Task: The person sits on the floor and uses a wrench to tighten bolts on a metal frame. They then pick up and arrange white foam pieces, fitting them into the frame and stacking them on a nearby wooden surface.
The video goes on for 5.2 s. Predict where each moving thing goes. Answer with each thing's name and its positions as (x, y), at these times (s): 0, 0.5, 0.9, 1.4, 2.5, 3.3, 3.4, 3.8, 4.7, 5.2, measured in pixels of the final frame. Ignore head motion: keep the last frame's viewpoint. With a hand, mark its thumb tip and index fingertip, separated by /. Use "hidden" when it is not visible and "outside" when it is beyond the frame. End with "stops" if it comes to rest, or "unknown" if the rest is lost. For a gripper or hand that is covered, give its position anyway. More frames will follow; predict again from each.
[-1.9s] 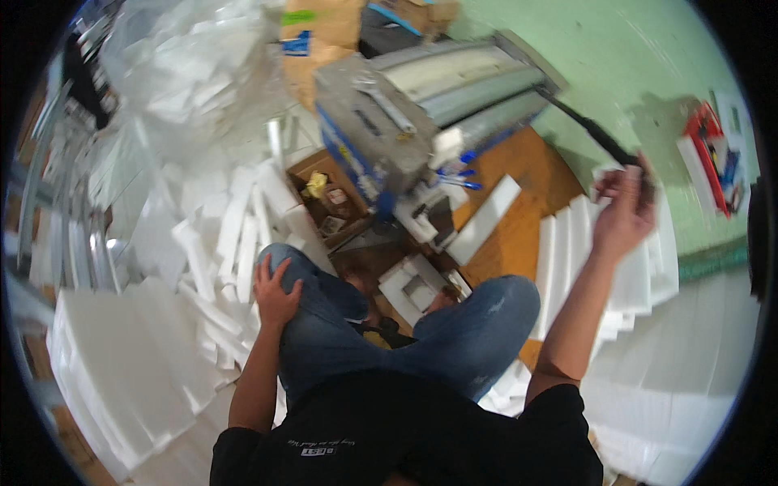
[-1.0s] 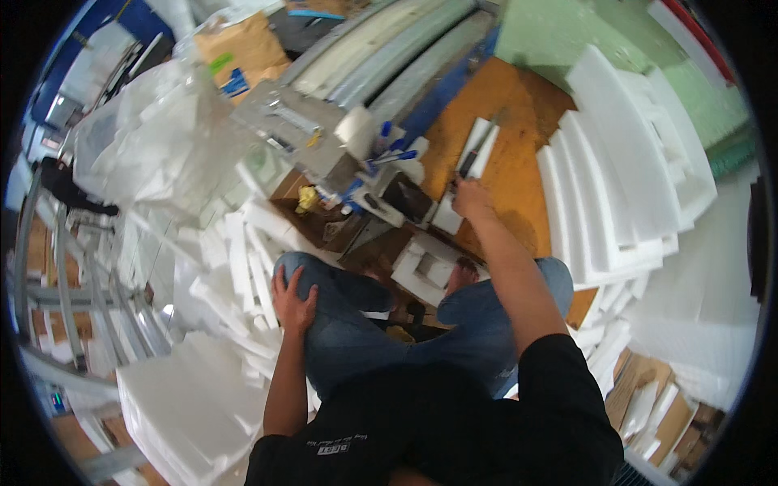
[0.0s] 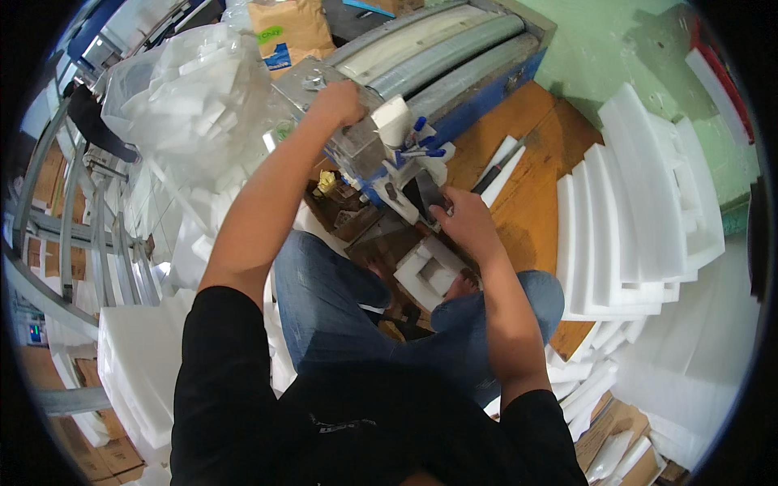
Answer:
silver adjustable wrench: (321, 84) (268, 90) (295, 185) (482, 210) (511, 239) stops
left hand: (360, 109)/(349, 98) (252, 83)/(252, 86) (298, 233)/(293, 236) (406, 255)/(399, 232) (409, 279)/(411, 269) (439, 288)/(438, 284) (435, 289)/(435, 285) (430, 286)/(432, 278) (425, 286)/(441, 273) (424, 286)/(445, 272)
right hand: (433, 209)/(441, 193) (426, 207)/(431, 190) (408, 242)/(410, 225) (476, 206)/(465, 213) (536, 346)/(562, 327) (516, 362)/(554, 345) (513, 361)/(552, 343) stops

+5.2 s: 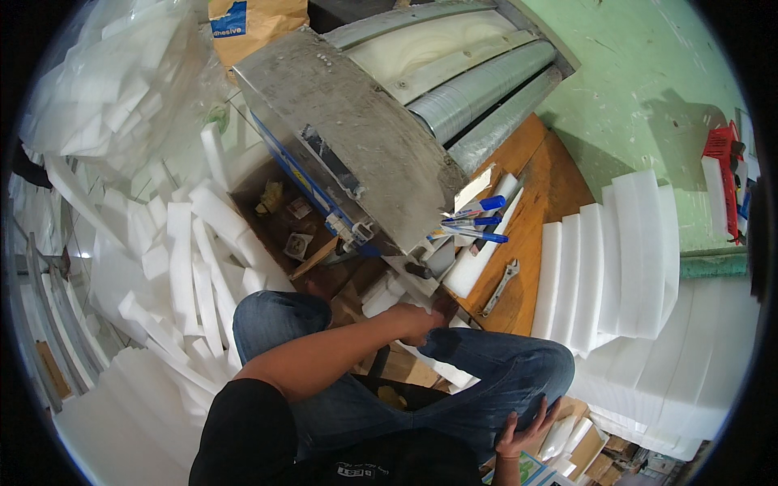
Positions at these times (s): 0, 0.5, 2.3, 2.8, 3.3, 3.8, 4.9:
left hand: (418, 345)/(436, 325) (417, 344)/(428, 327) (310, 236)/(314, 240) (312, 213)/(318, 219) (310, 206)/(317, 210) (294, 206)/(302, 210) (275, 199)/(281, 199)

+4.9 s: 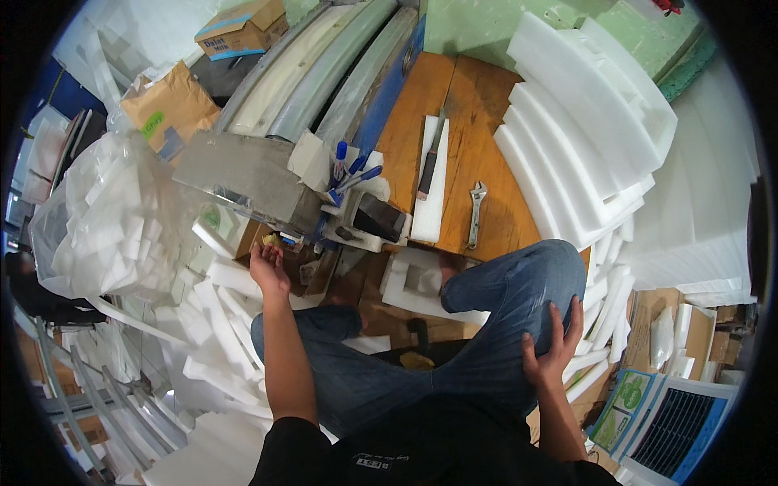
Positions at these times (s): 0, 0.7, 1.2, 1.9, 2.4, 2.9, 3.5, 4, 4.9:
left hand: (253, 243)/(260, 242) (261, 240)/(265, 237) (263, 239)/(268, 238) (263, 239)/(268, 239) (263, 240)/(268, 240) (268, 237)/(271, 240) (267, 238)/(270, 241) (269, 237)/(269, 238) (274, 243)/(278, 240)

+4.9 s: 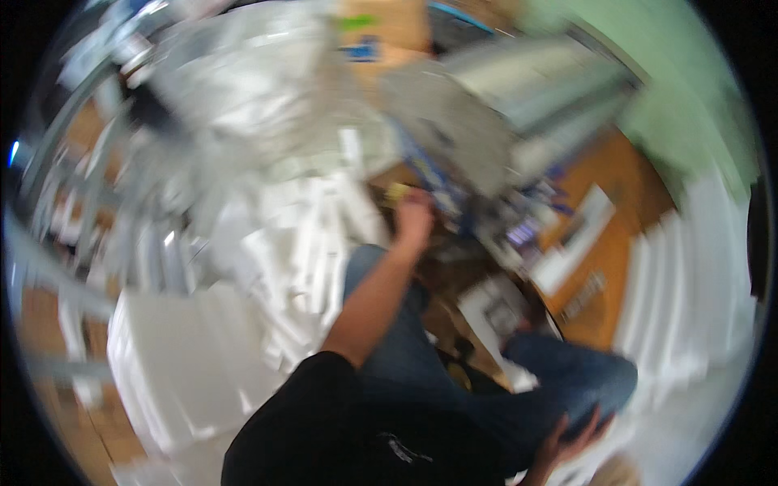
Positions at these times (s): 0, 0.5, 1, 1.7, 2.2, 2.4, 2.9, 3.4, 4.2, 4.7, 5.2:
stack of white foam trays: (687, 292) (687, 292) (687, 292) (687, 292) (687, 292) (699, 327) (691, 328) (686, 349) (711, 315) (694, 347) (703, 343)
left hand: (426, 196)/(430, 197) (397, 236)/(385, 221) (366, 279)/(355, 257) (409, 270)/(406, 243) (446, 275)/(451, 249) (462, 282)/(468, 259) (558, 343)/(577, 327) (698, 338)/(719, 330) unknown
right hand: (569, 414)/(601, 406) (552, 397)/(590, 383) (561, 393)/(598, 382) (562, 437)/(591, 432) (622, 414)/(643, 407) (645, 368)/(663, 367) (633, 361)/(650, 358) (681, 353)/(699, 370) (681, 384)/(680, 388) (674, 435)/(675, 411) (680, 423)/(683, 405)

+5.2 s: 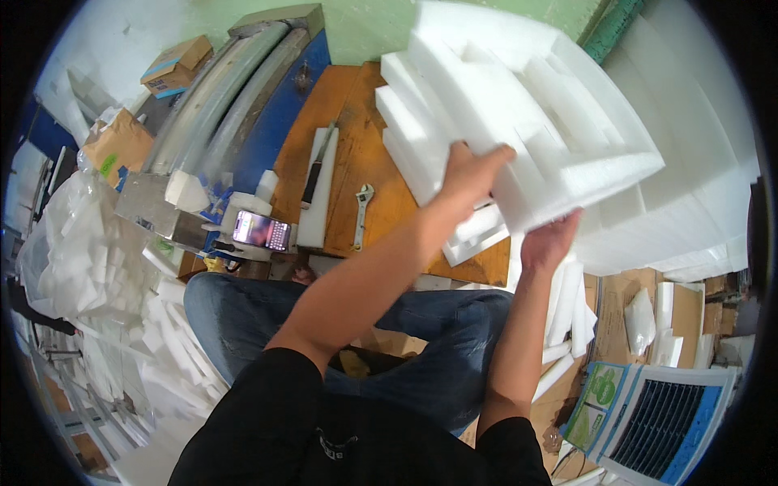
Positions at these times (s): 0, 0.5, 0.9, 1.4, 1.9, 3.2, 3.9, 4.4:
stack of white foam trays: (517, 128) (497, 145) (497, 150) (474, 151) (423, 144) (399, 140) (423, 160) (427, 152)
left hand: (513, 150)/(476, 144) (370, 119)/(366, 122) (376, 112)/(384, 118) (379, 211)/(381, 216) (329, 232)/(327, 226) (284, 194)/(254, 153) (286, 214)/(261, 169) (289, 223)/(273, 189)
right hand: (574, 208)/(564, 190) (511, 222)/(519, 227) (524, 234)/(514, 233) unknown

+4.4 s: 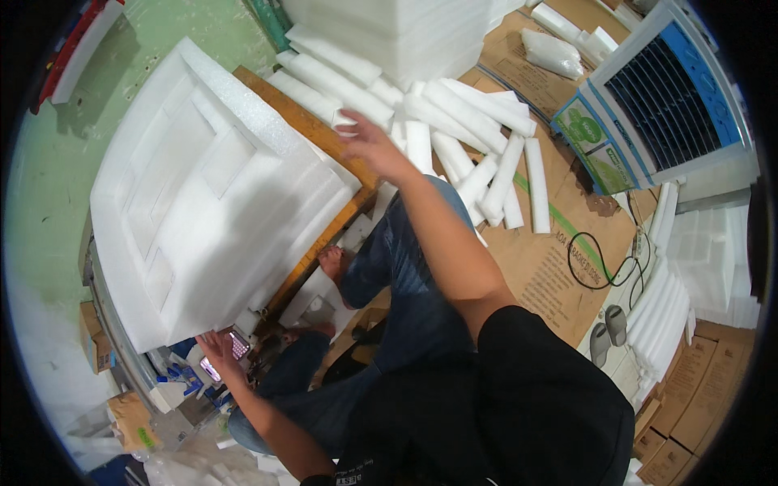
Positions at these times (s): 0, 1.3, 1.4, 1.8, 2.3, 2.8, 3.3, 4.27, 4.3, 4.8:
long flat white foam strip: (203, 339) (203, 339) (203, 339) (203, 339) (203, 339) (203, 315) (197, 367) (105, 369) (106, 367) (115, 361)
white foam strip: hidden (314, 441) (312, 435) (284, 466) (288, 474) (311, 448) hidden hidden hidden hidden
left hand: (223, 335)/(197, 328) (345, 430)/(352, 442) (341, 422)/(349, 431) (305, 466)/(297, 456) (312, 451)/(309, 448) (352, 434)/(356, 440) (278, 449)/(268, 454) (276, 340)/(272, 335) (291, 337)/(285, 332) (263, 312)/(240, 304)
right hand: (344, 151)/(339, 115) (410, 118)/(409, 105) (404, 114)/(403, 101) (357, 257)/(351, 247) (285, 331)/(278, 312) (255, 315)/(263, 288) (270, 340)/(271, 321) (106, 340)/(84, 340) (104, 335)/(85, 338) (111, 321)/(100, 332)

